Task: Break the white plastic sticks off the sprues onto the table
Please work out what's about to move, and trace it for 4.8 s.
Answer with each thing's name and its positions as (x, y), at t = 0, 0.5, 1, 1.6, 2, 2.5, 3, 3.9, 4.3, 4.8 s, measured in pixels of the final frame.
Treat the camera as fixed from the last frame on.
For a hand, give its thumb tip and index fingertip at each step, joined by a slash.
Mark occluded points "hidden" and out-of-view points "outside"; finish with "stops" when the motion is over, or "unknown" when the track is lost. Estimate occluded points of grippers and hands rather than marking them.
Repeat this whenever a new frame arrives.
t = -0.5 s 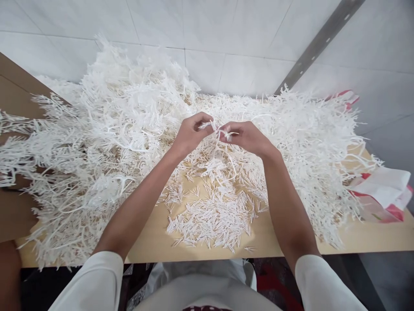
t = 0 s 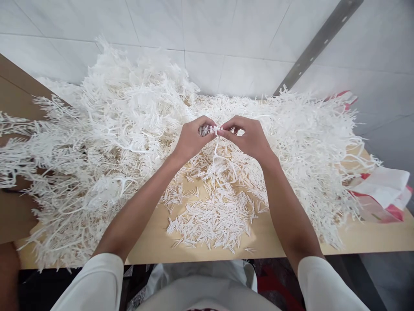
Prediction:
white plastic branched sprue: (218, 157) (216, 157) (217, 159) (217, 158) (218, 162) (216, 162) (216, 162) (217, 167) (216, 162) (215, 163)
left hand: (222, 132)/(215, 129) (215, 135)/(214, 137) (216, 133)/(213, 137) (217, 132)/(215, 134) (215, 139)/(212, 140) (215, 138)/(212, 138) (216, 139)/(216, 141) (210, 148)/(218, 148) (201, 139)/(207, 140) (208, 142)/(210, 144)
right hand: (217, 132)/(221, 133) (224, 137)/(227, 142) (223, 143)/(230, 147) (219, 133)/(217, 138) (223, 142)/(229, 149) (217, 137)/(214, 133) (220, 142)/(218, 139) (225, 152)/(228, 153) (228, 145)/(228, 147) (215, 142)/(222, 149)

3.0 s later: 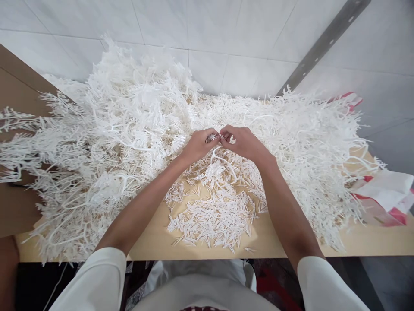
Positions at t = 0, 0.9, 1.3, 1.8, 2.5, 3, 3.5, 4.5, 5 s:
white plastic branched sprue: (218, 162) (219, 167) (217, 162) (217, 163) (218, 162) (209, 153) (215, 151) (218, 156) (212, 155)
left hand: (218, 138)/(218, 140) (212, 147)/(219, 148) (203, 138)/(209, 139) (210, 141)/(212, 143) (217, 141)/(215, 144) (205, 127)/(203, 131) (225, 134)/(222, 117) (228, 131)/(220, 133) (212, 125)/(208, 129)
right hand: (221, 142)/(219, 139) (227, 151)/(230, 153) (230, 144)/(230, 147) (217, 141)/(224, 149) (225, 140)/(232, 147) (226, 136)/(235, 149) (217, 134)/(218, 128) (224, 128)/(223, 127) (224, 129)/(221, 136)

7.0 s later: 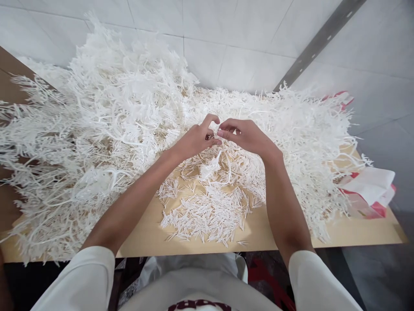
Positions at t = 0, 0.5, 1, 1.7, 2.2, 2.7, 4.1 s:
white plastic branched sprue: (215, 158) (216, 161) (221, 162) (216, 160) (217, 161) (222, 161) (207, 157)
left hand: (221, 143)/(220, 126) (228, 133)/(216, 141) (237, 137)/(227, 145) (229, 131)/(220, 141) (223, 133)/(219, 140) (242, 139)/(229, 148) (219, 117)/(211, 122)
right hand: (218, 133)/(218, 136) (224, 121)/(232, 135) (240, 105)/(242, 120) (222, 112)/(231, 128) (220, 124)/(220, 132) (243, 99)/(239, 118) (213, 129)/(221, 138)

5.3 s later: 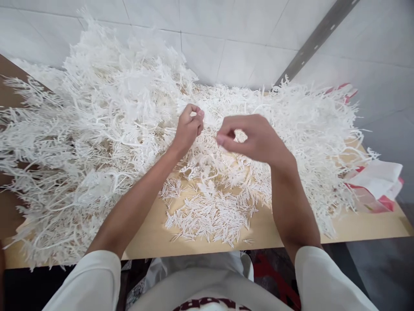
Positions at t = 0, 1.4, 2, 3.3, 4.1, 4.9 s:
white plastic branched sprue: (204, 155) (208, 156) (211, 153) (213, 146) (217, 133) (220, 130)
left hand: (205, 109)/(201, 116) (216, 113)/(211, 121) (214, 109)/(214, 114) unknown
right hand: (219, 139)/(223, 146) (223, 132)/(222, 122) (222, 145)/(223, 143) (248, 157)/(249, 150) (223, 117)/(226, 117) (218, 125)/(221, 111)

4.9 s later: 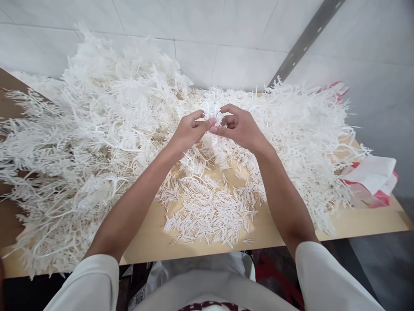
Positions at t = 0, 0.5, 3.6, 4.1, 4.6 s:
white plastic branched sprue: (215, 132) (216, 137) (114, 66) hidden hidden
left hand: (217, 117)/(207, 124) (215, 130)/(204, 137) (81, 73)/(124, 83) unknown
right hand: (211, 127)/(214, 114) (212, 128)/(213, 120) (153, 188)/(142, 194) (177, 183)/(161, 180) (237, 167)/(228, 161)

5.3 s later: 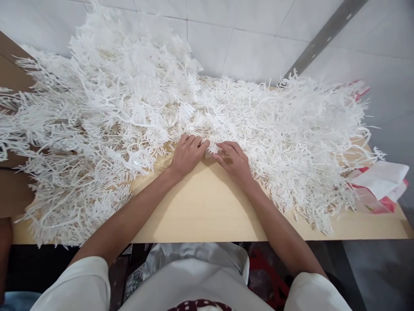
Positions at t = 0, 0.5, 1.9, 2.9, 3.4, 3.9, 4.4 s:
left hand: (202, 145)/(206, 145) (213, 143)/(208, 142) (213, 142)/(206, 143) stops
right hand: (216, 156)/(214, 145) (221, 143)/(217, 136) (218, 146)/(218, 142) (219, 143)/(219, 137) (220, 143)/(214, 135) (221, 142)/(217, 134) (219, 143)/(217, 142)

